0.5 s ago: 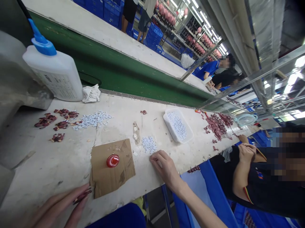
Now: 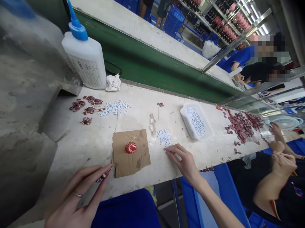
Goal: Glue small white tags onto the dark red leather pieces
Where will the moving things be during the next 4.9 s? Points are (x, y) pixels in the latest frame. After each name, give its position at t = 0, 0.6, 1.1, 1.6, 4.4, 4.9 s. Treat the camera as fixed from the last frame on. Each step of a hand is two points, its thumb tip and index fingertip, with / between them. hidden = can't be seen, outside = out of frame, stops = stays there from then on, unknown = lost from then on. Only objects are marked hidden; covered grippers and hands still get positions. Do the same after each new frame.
dark red leather piece: (103, 176) (114, 177) (109, 178) (112, 178) (160, 111) (160, 111)
small white tag: (165, 150) (153, 150) (136, 148) (135, 148) hidden hidden
left hand: (105, 178)/(110, 168) (112, 181)/(111, 169) (105, 183)/(104, 175) (107, 183)/(106, 177) unknown
right hand: (170, 152)/(165, 151) (156, 151)/(155, 153) (142, 149)/(138, 151) (142, 149)/(137, 151) (166, 144)/(161, 145) (163, 148)/(158, 149)

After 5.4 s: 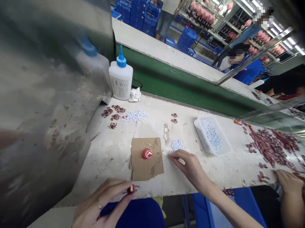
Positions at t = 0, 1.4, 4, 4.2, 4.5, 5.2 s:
dark red leather piece: (131, 189) (144, 185) (175, 126) stops
dark red leather piece: hidden hidden hidden (121, 192) (124, 187) (124, 180)
small white tag: (169, 156) (152, 182) hidden hidden hidden hidden
small white tag: hidden hidden hidden (178, 158) (175, 161) (163, 154)
left hand: (130, 191)/(131, 186) (145, 186)/(147, 183) unknown
right hand: (171, 157)/(169, 160) (154, 185)/(151, 184) (183, 162)/(178, 161) (183, 162)/(177, 161) (178, 159)/(177, 163) (167, 153)/(163, 156)

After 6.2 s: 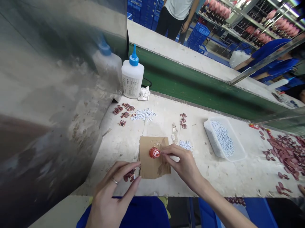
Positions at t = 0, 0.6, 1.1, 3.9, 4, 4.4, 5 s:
dark red leather piece: (130, 175) (146, 186) (151, 185) (190, 124) stops
small white tag: (159, 153) (159, 182) (155, 184) hidden hidden hidden hidden
left hand: (135, 175)/(139, 165) (147, 185)/(147, 181) (148, 187)/(149, 182) unknown
right hand: (165, 153)/(160, 156) (162, 183)/(161, 185) (159, 186)/(155, 187) (189, 162)/(183, 161) (188, 161)/(183, 160) (187, 166)/(180, 165) (183, 164)/(180, 165)

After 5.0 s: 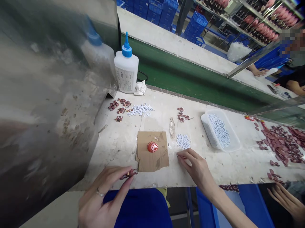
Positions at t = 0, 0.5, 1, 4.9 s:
dark red leather piece: (129, 174) (130, 165) (134, 164) (174, 115)
small white tag: (177, 154) (159, 146) (157, 147) hidden
left hand: (129, 179)/(130, 172) (132, 169)/(133, 161) (134, 167)/(136, 162) unknown
right hand: (180, 156)/(177, 158) (162, 147)/(160, 148) (162, 148)/(159, 149) (183, 152)/(176, 152)

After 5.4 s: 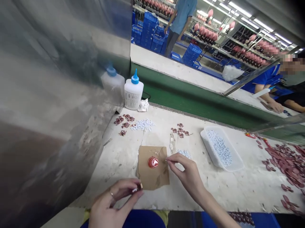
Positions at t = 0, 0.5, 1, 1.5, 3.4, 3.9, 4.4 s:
dark red leather piece: (138, 187) (137, 182) (145, 185) (150, 188) (173, 123) stops
small white tag: (166, 160) (158, 163) (161, 175) (154, 186) hidden hidden hidden
left hand: (141, 191)/(136, 191) (140, 183)/(140, 179) (146, 187)/(147, 184) (150, 190)/(152, 188) unknown
right hand: (170, 161)/(166, 163) (162, 163)/(159, 165) (164, 175)/(161, 177) (158, 188)/(155, 190) unknown

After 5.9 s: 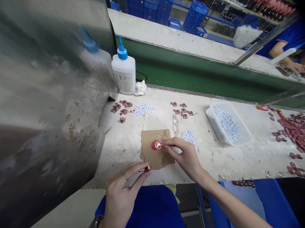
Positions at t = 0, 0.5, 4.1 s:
dark red leather piece: (146, 168) (153, 172) (184, 105)
small white tag: (162, 145) (159, 170) hidden
left hand: (148, 171)/(149, 166) (151, 175)/(153, 169) (135, 184)/(137, 179)
right hand: (166, 146)/(163, 146) (163, 174)/(158, 174) (183, 143)/(182, 147)

